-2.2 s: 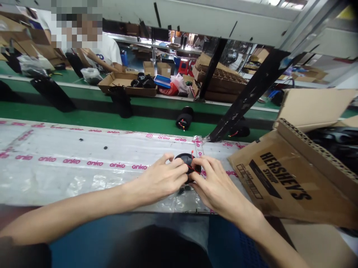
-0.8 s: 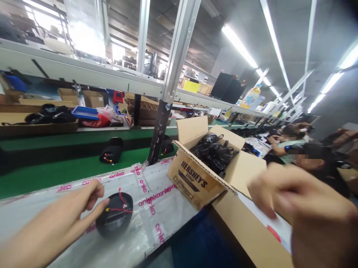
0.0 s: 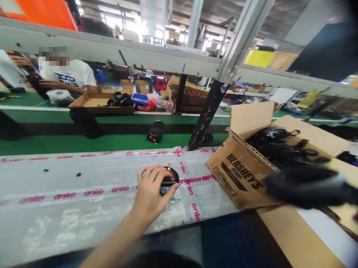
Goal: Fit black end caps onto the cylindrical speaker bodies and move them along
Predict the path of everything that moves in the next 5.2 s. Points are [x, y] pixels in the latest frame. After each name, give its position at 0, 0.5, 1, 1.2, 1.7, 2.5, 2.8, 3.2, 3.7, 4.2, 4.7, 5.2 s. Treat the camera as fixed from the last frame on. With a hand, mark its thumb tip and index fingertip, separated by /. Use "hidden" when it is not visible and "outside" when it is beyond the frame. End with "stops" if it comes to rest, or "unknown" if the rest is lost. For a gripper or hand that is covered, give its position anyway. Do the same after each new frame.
black cylindrical speaker body: [168, 182] [168, 180] [169, 178] [169, 174] [168, 174] [168, 177] [167, 176] [164, 177] [161, 179] [166, 179] stops
black end cap with strap: hidden [188, 186] [189, 182] [196, 167] [186, 165] [183, 167] [182, 168] [175, 169] [163, 175] [165, 174] [167, 176] [168, 175]
left hand: [175, 181]/[172, 178] [177, 178]/[176, 179] [175, 174]/[176, 173] [179, 175]/[181, 176] [179, 173]/[180, 175] [175, 173]/[177, 172] [175, 176]/[178, 175] [172, 177]/[174, 177] [152, 173]/[158, 167] [156, 176]/[160, 169] [157, 179]/[157, 174] [157, 174]/[167, 166]

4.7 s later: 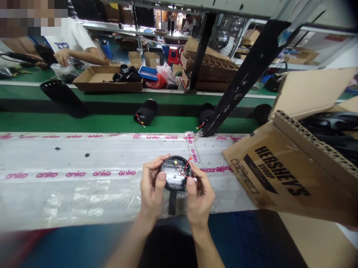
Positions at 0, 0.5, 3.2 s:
black cylindrical speaker body: [176, 176] [177, 176] [95, 100]
black end cap with strap: [176, 173] [177, 172] [87, 86]
black cylindrical speaker body: [145, 112] [145, 112] [135, 122]
left hand: [163, 172]/[163, 165] [163, 165]/[176, 156] [143, 123]/[127, 98]

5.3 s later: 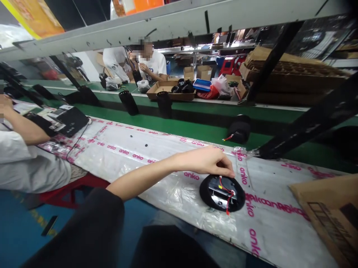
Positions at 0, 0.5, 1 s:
left hand: [236, 178]/[231, 180] [229, 175]/[231, 182] [228, 173]/[227, 178]

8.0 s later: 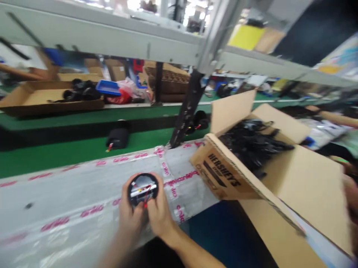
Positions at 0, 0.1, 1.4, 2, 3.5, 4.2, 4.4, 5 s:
black cylindrical speaker body: [143, 191] [143, 191] [142, 194] [143, 189] [138, 196] [141, 197] [141, 197] [141, 200]
black end cap with strap: hidden hidden hidden [177, 179] [165, 195] [168, 184] [167, 189] [157, 191]
left hand: [145, 196]/[138, 178] [144, 193]/[135, 175] [155, 193]/[151, 182] [148, 186]/[143, 180] [140, 193]/[135, 199] [150, 189]/[150, 191] [151, 189]/[150, 191] [148, 193]/[149, 193]
right hand: [147, 198]/[150, 172] [156, 216]/[157, 181] unknown

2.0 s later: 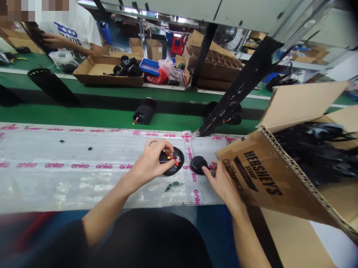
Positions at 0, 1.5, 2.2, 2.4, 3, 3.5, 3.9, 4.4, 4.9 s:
black cylindrical speaker body: [172, 161] [167, 165] [169, 166] [170, 166] [169, 168] [167, 168] stops
black end cap with strap: [199, 165] [188, 173] [198, 163] [197, 166] [188, 164] [184, 167] [183, 166] [183, 170] [178, 173]
left hand: [176, 160]/[173, 153] [168, 163]/[164, 166] [179, 162]/[178, 164] [179, 162]/[178, 164] [177, 165]/[177, 165] [173, 166]/[173, 165] [169, 170]/[173, 171] [174, 166]/[172, 170] [173, 169]/[172, 169]
right hand: [203, 169]/[210, 164] [187, 169]/[183, 161] [206, 167]/[204, 151] [198, 175]/[200, 153] [184, 171]/[183, 149] [179, 178]/[176, 153] [181, 171]/[177, 152] [178, 178]/[182, 153] [172, 186]/[176, 154]

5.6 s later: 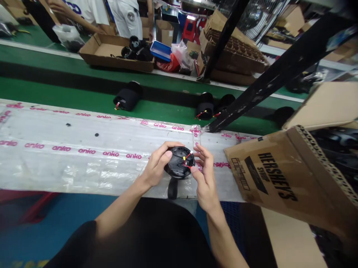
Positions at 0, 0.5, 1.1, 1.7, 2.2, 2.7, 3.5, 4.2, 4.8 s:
black cylindrical speaker body: [178, 165] [179, 164] [181, 165] [181, 162] [179, 162] [163, 120] [149, 85] stops
black end cap with strap: [180, 162] [182, 159] [184, 162] [184, 157] [180, 158] [162, 109] [148, 71] stops
black cylindrical speaker body: [128, 96] [128, 96] [128, 96] [128, 96] [128, 96] [109, 87] [104, 126] [173, 164] [174, 164]
left hand: [172, 151]/[182, 146] [167, 151]/[175, 148] [165, 159]/[166, 155] [165, 159]/[166, 156] [165, 151]/[181, 148] [124, 97]/[117, 85] [125, 139]/[106, 96] [170, 173]/[164, 151] [182, 151]/[180, 157]
right hand: [191, 167]/[196, 148] [190, 163]/[192, 153] [191, 162]/[189, 155] stops

